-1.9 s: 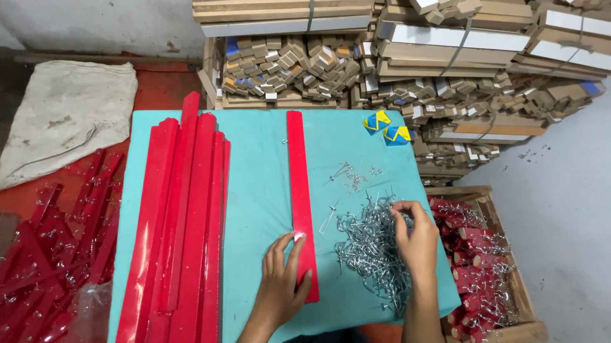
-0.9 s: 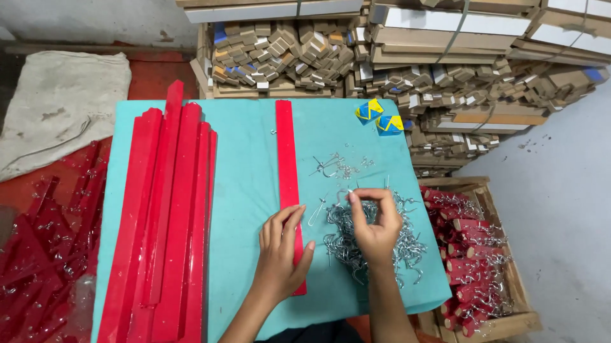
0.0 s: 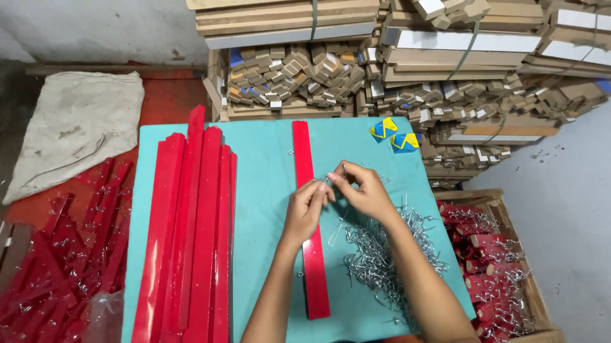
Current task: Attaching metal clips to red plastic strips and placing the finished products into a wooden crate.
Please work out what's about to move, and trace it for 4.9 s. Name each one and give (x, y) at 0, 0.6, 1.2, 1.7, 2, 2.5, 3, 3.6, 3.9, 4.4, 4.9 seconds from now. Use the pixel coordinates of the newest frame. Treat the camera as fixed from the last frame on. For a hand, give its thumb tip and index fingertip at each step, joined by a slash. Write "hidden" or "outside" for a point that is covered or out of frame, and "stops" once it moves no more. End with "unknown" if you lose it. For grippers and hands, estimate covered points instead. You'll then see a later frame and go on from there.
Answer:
metal hook clip: (328, 181) (312, 158) (311, 158) (309, 156) (305, 154) (305, 158) stops
left hand: (322, 184)/(332, 199) (302, 188)/(302, 166) (303, 189)/(303, 166) (303, 190)/(298, 164) (303, 189)/(291, 161) (303, 191)/(291, 162) (303, 189)/(297, 158) (302, 190)/(295, 158) (311, 198)/(292, 158) (319, 204)/(292, 159) (319, 206)/(294, 162)
right hand: (332, 175)/(335, 183) (316, 157)/(319, 161) (316, 157)/(317, 161) (312, 157)/(312, 159) (308, 159)/(310, 161) (307, 159)/(307, 163) (306, 161)/(304, 163) (340, 190)/(343, 192) (368, 241)/(370, 234) (369, 241)/(368, 237) (359, 231)/(359, 234)

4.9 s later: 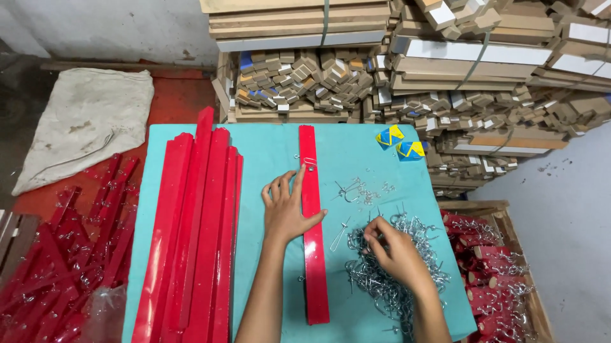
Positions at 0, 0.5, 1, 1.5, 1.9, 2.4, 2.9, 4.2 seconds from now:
metal hook clip: (368, 232) (350, 227) (345, 200) (322, 139) (320, 136) (322, 135) (321, 134) (307, 132)
right hand: (366, 238)/(366, 241) (355, 234)/(350, 226) (351, 202)/(348, 199) (321, 138)/(321, 138) (322, 134)/(320, 135) (324, 134)/(322, 134) (323, 133)/(321, 133) (319, 139)/(313, 140)

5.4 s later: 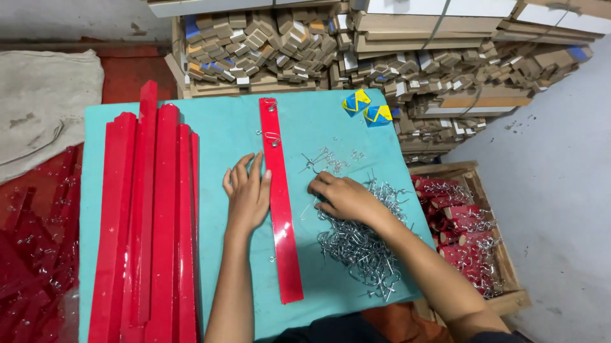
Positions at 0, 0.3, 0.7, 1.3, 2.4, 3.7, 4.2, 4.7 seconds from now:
metal hook clip: hidden hidden (329, 198) (292, 193) (281, 190) stops
metal hook clip: hidden hidden hidden hidden hidden hidden (371, 185) (337, 211)
left hand: (268, 173)/(261, 154) (270, 177)/(261, 155) (286, 198)/(285, 176) (290, 200)/(291, 199) (285, 216)/(274, 176) (285, 215)/(273, 177) (284, 210)/(272, 179) (278, 255)/(273, 222)
right hand: (318, 210)/(310, 190) (335, 222)/(333, 214) (330, 198)/(329, 195) (295, 193)/(293, 185) (286, 192)/(281, 187) (308, 194)/(309, 181) (372, 189)/(373, 186) (337, 209)/(338, 204)

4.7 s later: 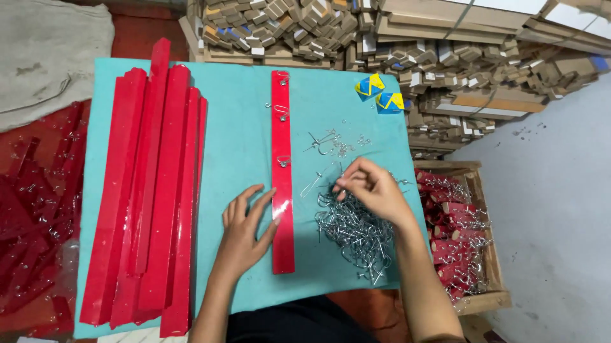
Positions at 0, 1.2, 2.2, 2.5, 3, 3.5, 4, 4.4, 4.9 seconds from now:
metal hook clip: (339, 186) (279, 204) (282, 208) stops
metal hook clip: hidden hidden (339, 190) (363, 183) (340, 210) (351, 207) (349, 208) (357, 191) (357, 193)
left hand: (277, 222)/(275, 189) (275, 236)/(267, 206) (274, 241)/(263, 209) (271, 239)/(263, 209) (274, 253)/(272, 230) (324, 242)/(322, 219) (338, 211)/(348, 206) (348, 198)/(360, 197) (358, 208)/(351, 195)
right hand: (340, 183)/(341, 179) (287, 214)/(287, 216) (338, 188)/(343, 194) (369, 178)/(362, 180) (329, 209)/(336, 216) (346, 210)/(342, 212) (355, 195)/(345, 198) (366, 177)/(343, 172) (359, 192)/(357, 177)

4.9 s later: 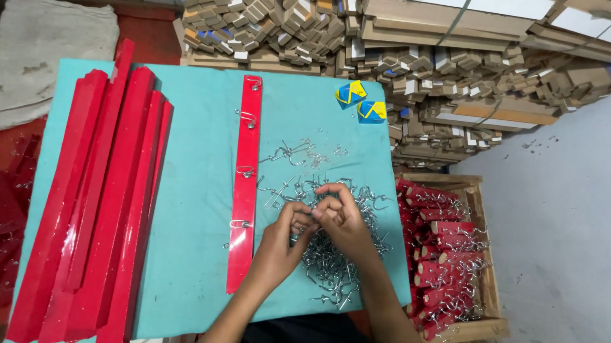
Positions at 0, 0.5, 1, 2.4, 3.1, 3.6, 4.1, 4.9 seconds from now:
red plastic strip with eyelets: (245, 181) (245, 181) (245, 181) (245, 181) (245, 181) (245, 181) (214, 181) (367, 241)
metal hook clip: (248, 119) (248, 119) (248, 119) (248, 119) (248, 119) (248, 119) (236, 111) (430, 199)
metal hook clip: (255, 84) (255, 84) (255, 84) (255, 84) (255, 84) (255, 84) (251, 83) (469, 172)
metal hook clip: (245, 171) (245, 171) (245, 171) (245, 171) (245, 171) (245, 171) (221, 159) (373, 243)
metal hook clip: (241, 224) (241, 224) (241, 224) (241, 224) (241, 224) (241, 224) (206, 211) (307, 290)
metal hook clip: (315, 212) (331, 230) (340, 213) (246, 278) (238, 272) (231, 273) (184, 273) (337, 300)
left hand: (315, 228)/(309, 213) (328, 243)/(324, 211) (304, 222)/(302, 214) (246, 297)/(227, 238) (247, 293)/(222, 239) (250, 289)/(223, 229) (201, 287)/(172, 227) (264, 315)/(279, 314)
right hand: (316, 211)/(316, 195) (334, 236)/(324, 199) (336, 215)/(340, 196) (252, 279)/(245, 275) (243, 281)/(242, 280) (237, 281)/(235, 280) (246, 216)/(232, 218) (390, 235)/(378, 224)

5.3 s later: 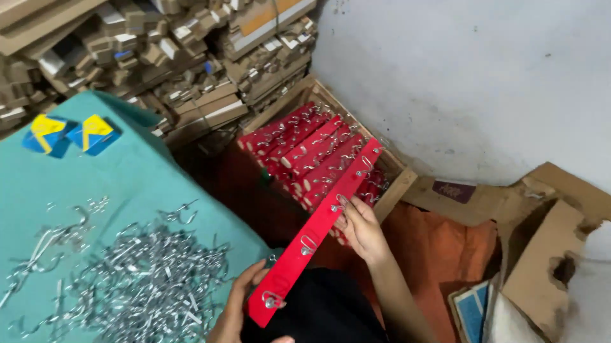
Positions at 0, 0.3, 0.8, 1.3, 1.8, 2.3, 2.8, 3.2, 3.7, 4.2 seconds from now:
red plastic strip with eyelets: (320, 225) (352, 190) (351, 171) (351, 177) (303, 234) hidden hidden hidden hidden hidden
metal hook clip: (364, 167) (375, 160) hidden hidden hidden hidden hidden hidden hidden hidden
metal hook clip: (338, 204) (361, 177) hidden hidden hidden hidden hidden hidden hidden hidden
metal hook clip: (306, 247) (344, 199) hidden hidden hidden hidden hidden hidden hidden hidden
metal hook clip: (272, 300) (323, 224) hidden hidden hidden hidden hidden hidden hidden hidden
left hand: (275, 316)/(263, 264) (330, 226)/(323, 209) (320, 213)/(315, 198) (331, 216)/(319, 196) (228, 300)/(232, 277) outside outside outside outside outside
right hand: (341, 203)/(336, 198) (360, 184)/(361, 189) (357, 175)/(355, 175) (360, 177)/(363, 163) (251, 222)/(242, 222) outside outside outside outside outside

